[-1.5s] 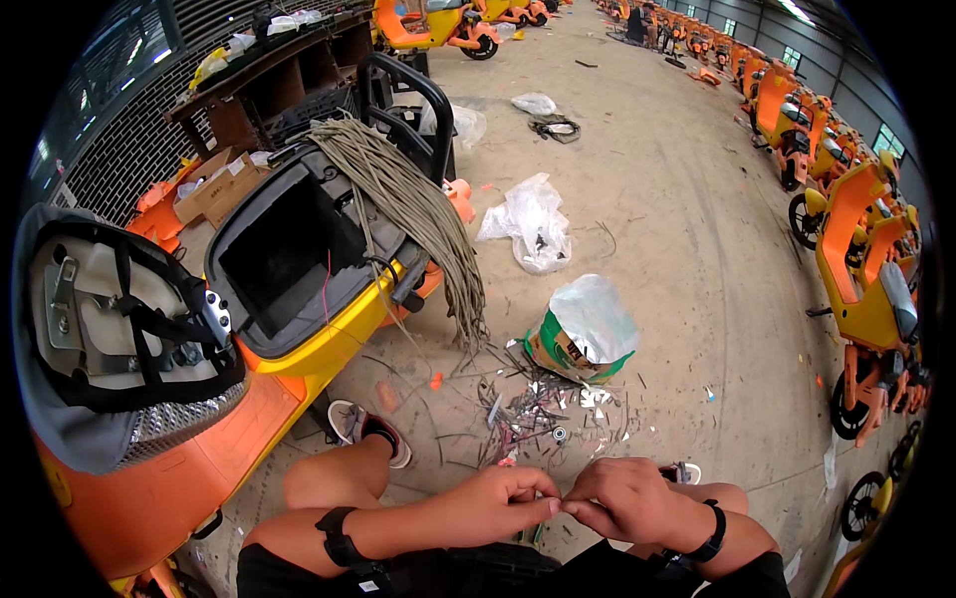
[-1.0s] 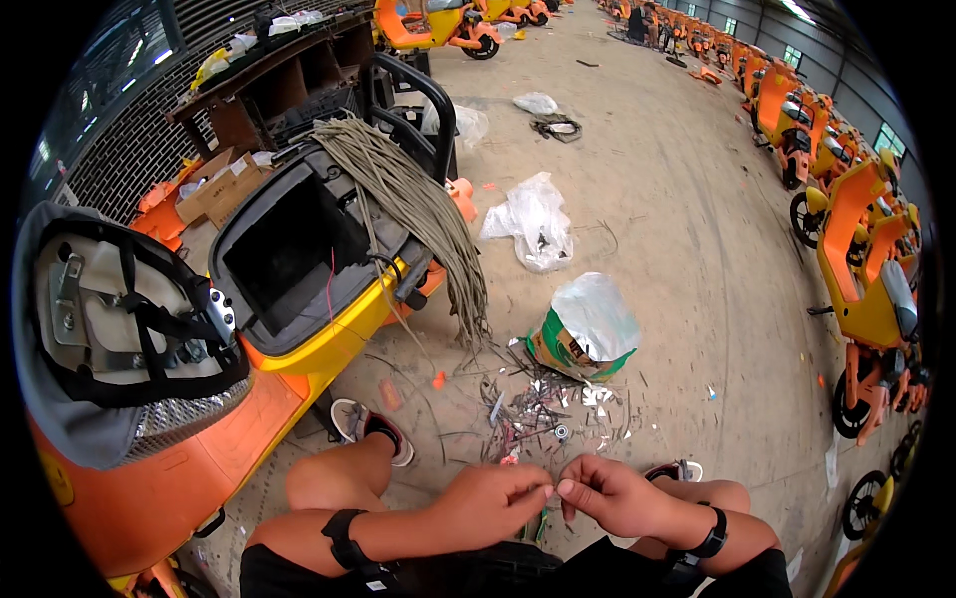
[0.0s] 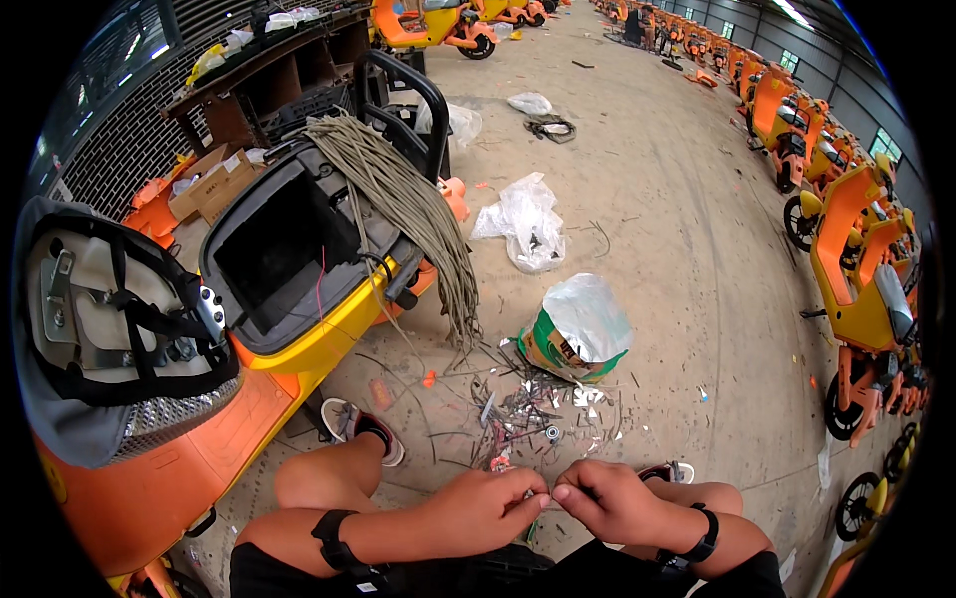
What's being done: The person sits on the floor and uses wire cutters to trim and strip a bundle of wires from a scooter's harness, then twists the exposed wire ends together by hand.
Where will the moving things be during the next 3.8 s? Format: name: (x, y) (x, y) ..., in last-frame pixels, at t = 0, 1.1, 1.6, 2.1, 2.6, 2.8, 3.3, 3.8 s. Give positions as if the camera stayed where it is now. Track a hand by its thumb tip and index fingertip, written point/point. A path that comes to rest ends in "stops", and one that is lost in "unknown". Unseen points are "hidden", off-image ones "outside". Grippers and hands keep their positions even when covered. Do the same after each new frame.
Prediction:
right hand: (553, 500)/(565, 498) (555, 504)/(572, 503) (552, 514)/(547, 473) (559, 515)/(563, 503) (551, 510)/(553, 481) (562, 518)/(549, 489) (569, 511)/(555, 497) (549, 491)/(546, 508)

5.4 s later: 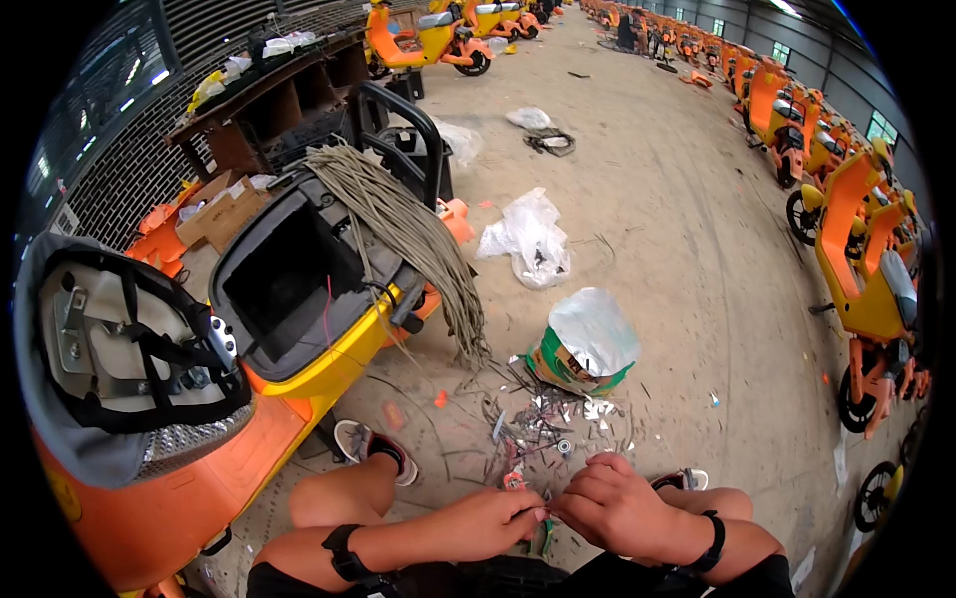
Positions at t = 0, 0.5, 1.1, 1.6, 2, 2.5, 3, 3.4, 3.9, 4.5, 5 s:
thin gray wire: (547, 510) (546, 515) (546, 515) (553, 519) (556, 519) (540, 472) (536, 445) (542, 450) (565, 445) (548, 461) (565, 415)
left hand: (543, 519)/(534, 521) (542, 520)/(531, 523) (537, 520)/(522, 522) (536, 525)/(528, 524) (531, 525)/(522, 526) (472, 459)/(486, 473) (481, 447)/(497, 457) (516, 443)/(532, 447) (559, 463)/(568, 474) (544, 478)/(532, 505) (540, 454)/(542, 453)
right hand: (566, 516)/(558, 504) (559, 520)/(558, 507) (560, 523)/(560, 513) (577, 528)/(577, 517) (592, 518)/(589, 517) (611, 477)/(616, 470) (596, 454)/(601, 426) (572, 444)/(580, 393) (576, 434)/(571, 429) (565, 447)/(559, 447) (585, 405)/(589, 431)

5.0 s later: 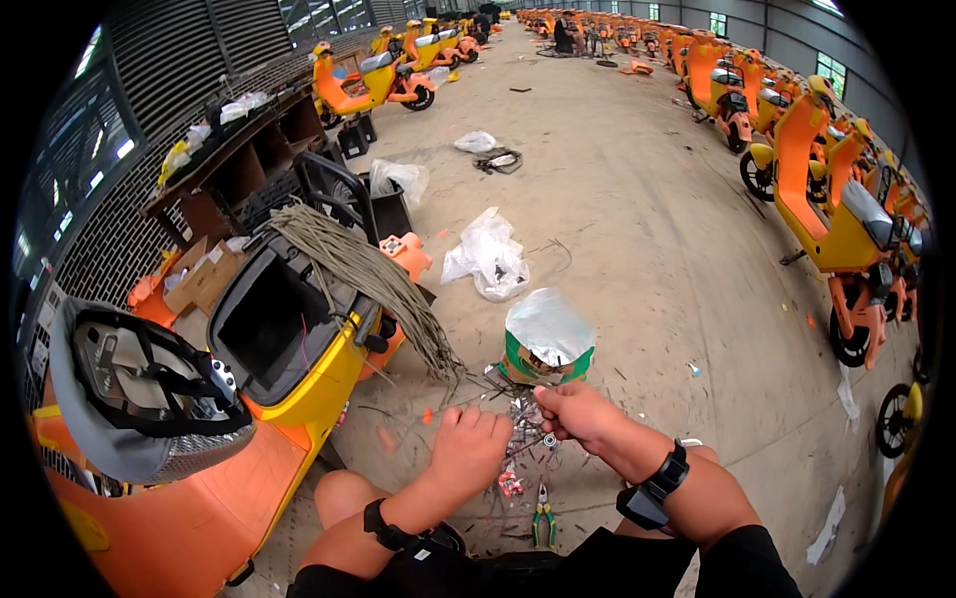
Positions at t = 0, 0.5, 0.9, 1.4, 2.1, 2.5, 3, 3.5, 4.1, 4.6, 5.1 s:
green and yellow pliers: (544, 514) (544, 514) (544, 514) (544, 514) (544, 514) (544, 514) (544, 514) (544, 514) (544, 514) (547, 510) (543, 470)
thin gray wire: (515, 398) (483, 425) (501, 416) (505, 419) (507, 432) (508, 424) (515, 424) (512, 422) (461, 384) (462, 393) (468, 372)
left hand: (498, 435)/(500, 434) (469, 403)/(489, 390) (494, 415)/(501, 394) (504, 437)/(505, 406) (509, 445)/(509, 410) (507, 434)/(512, 398) (511, 437)/(522, 409) (504, 430)/(508, 437) (456, 386)/(461, 386) (455, 395)/(462, 393) (462, 375)/(472, 377)
right hand: (533, 386)/(541, 409) (483, 433)/(488, 414) (497, 423)/(500, 412) (514, 418)/(518, 413) (517, 433)/(517, 417) (521, 429)/(519, 399) (529, 424)/(531, 416) (529, 423)/(528, 414) (554, 505)/(571, 510) (543, 522)/(554, 521) (562, 463)/(570, 468)

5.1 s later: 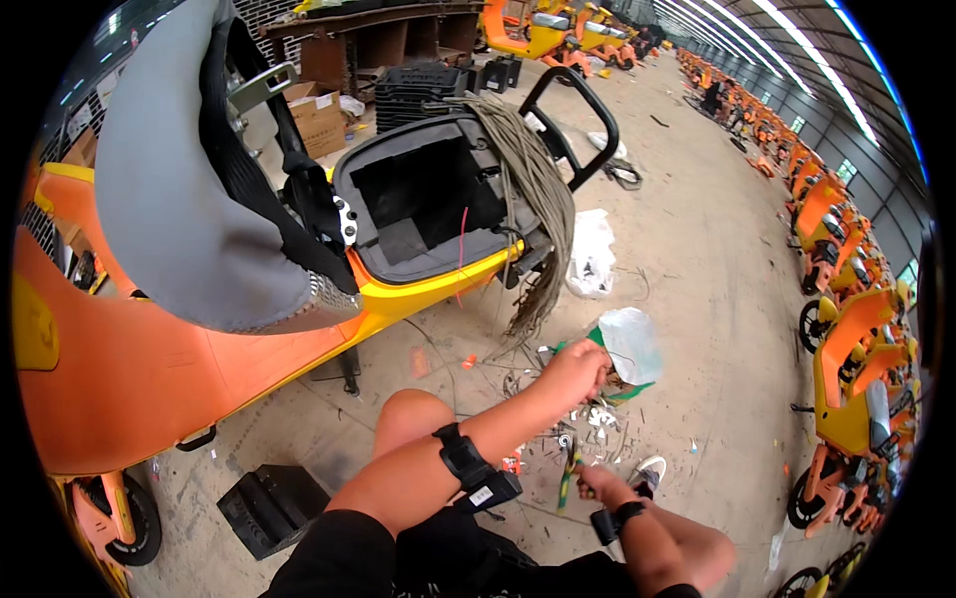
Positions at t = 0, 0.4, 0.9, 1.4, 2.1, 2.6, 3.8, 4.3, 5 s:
green and yellow pliers: (569, 469) (721, 393) (655, 384) (634, 387) (635, 400) (637, 396) (661, 386) (659, 387) (653, 391)
thin gray wire: (609, 357) (628, 345) (570, 332) (570, 328) (570, 337) (587, 337) (592, 360) (582, 359) (583, 359)
left hand: (604, 357)/(608, 363) (629, 344)/(621, 354) (590, 323)/(602, 341) (589, 316)/(599, 337) (582, 322)/(586, 347) (584, 328)/(589, 352) (608, 349)/(599, 375) stops
right hand: (573, 470)/(577, 478) (703, 428)/(699, 418) (643, 410)/(621, 393) (609, 422)/(596, 424) (595, 434)/(583, 436) (589, 440)/(580, 444) (607, 427)/(602, 436) (600, 430)/(600, 437) (596, 434)/(594, 432)

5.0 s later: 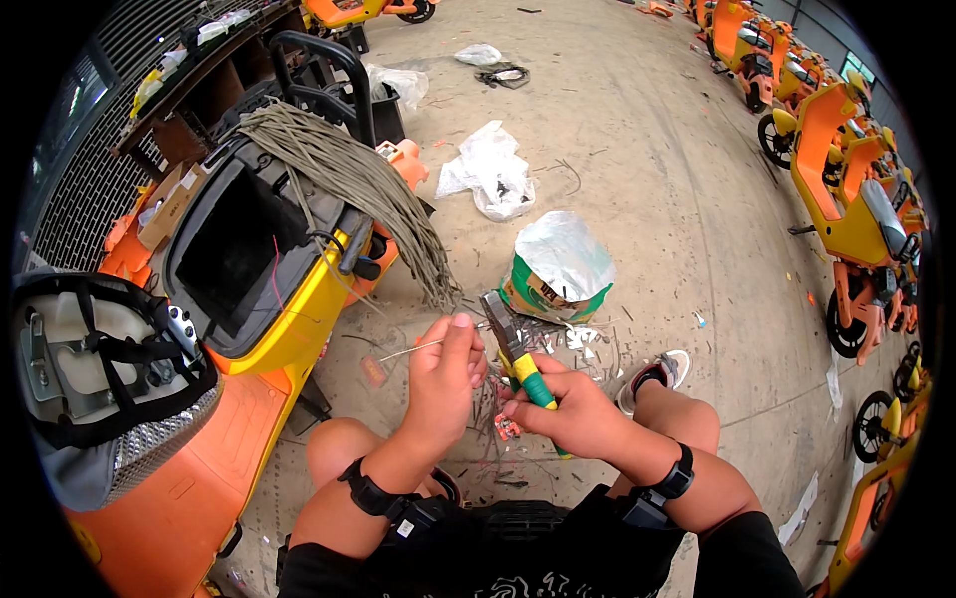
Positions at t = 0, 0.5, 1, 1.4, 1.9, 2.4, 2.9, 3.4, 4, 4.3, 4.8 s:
green and yellow pliers: (521, 365) (520, 368) (553, 354) (531, 373) (535, 368) (532, 371) (531, 372) (533, 371) (539, 372) (538, 384) (528, 387)
thin gray wire: (441, 342) (442, 342) (411, 331) (422, 340) (419, 347) (435, 350) (445, 355) (447, 351) (448, 346) (445, 354) (437, 350)
left hand: (462, 315)/(472, 347) (464, 314)/(473, 349) (429, 304)/(436, 342) (440, 311)/(452, 348) (437, 315)/(452, 348) (457, 322)/(470, 351) (475, 328)/(485, 359) unknown
right hand: (508, 415)/(513, 407) (511, 415)/(512, 411) (542, 396)/(524, 386) (525, 426)/(524, 432) (531, 417)/(527, 425) (529, 421)/(526, 428) (526, 420)/(519, 427) (524, 417)/(506, 403) (530, 414)/(514, 402) (538, 427)/(516, 420) (544, 423)/(534, 454)

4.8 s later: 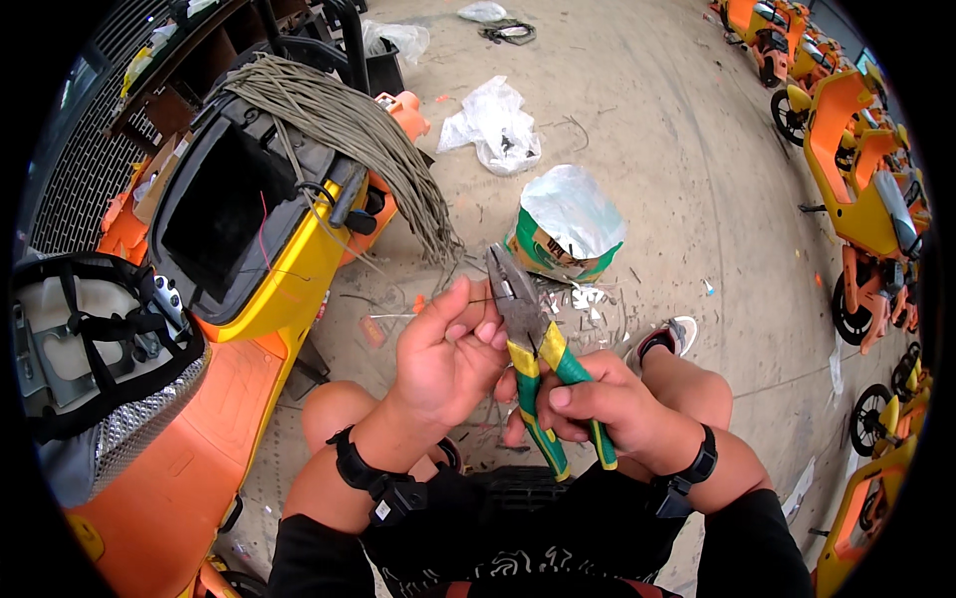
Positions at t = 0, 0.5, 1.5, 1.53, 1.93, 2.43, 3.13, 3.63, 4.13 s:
green and yellow pliers: (538, 351) (546, 345) (594, 290) (595, 289) (594, 288) (578, 300) (560, 338) (556, 340) (549, 345)
thin gray wire: (436, 308) (436, 308) (480, 354) (481, 357) (518, 384) (539, 370) (494, 345) stops
left hand: (449, 277)/(452, 329) (454, 274)/(463, 323) (514, 326)/(520, 368) (517, 331)/(522, 369) (547, 385)/(542, 372) (537, 384)/(559, 384) (498, 317)/(503, 331) (499, 316)/(504, 329) (508, 318)/(512, 333)
right hand: (555, 394)/(543, 426) (566, 391)/(532, 399) (588, 316)/(558, 322) (587, 315)/(558, 321) (572, 326)/(557, 321) (558, 358)/(562, 355) (554, 386)/(546, 386) (551, 391)/(548, 397) (544, 400)/(542, 386)

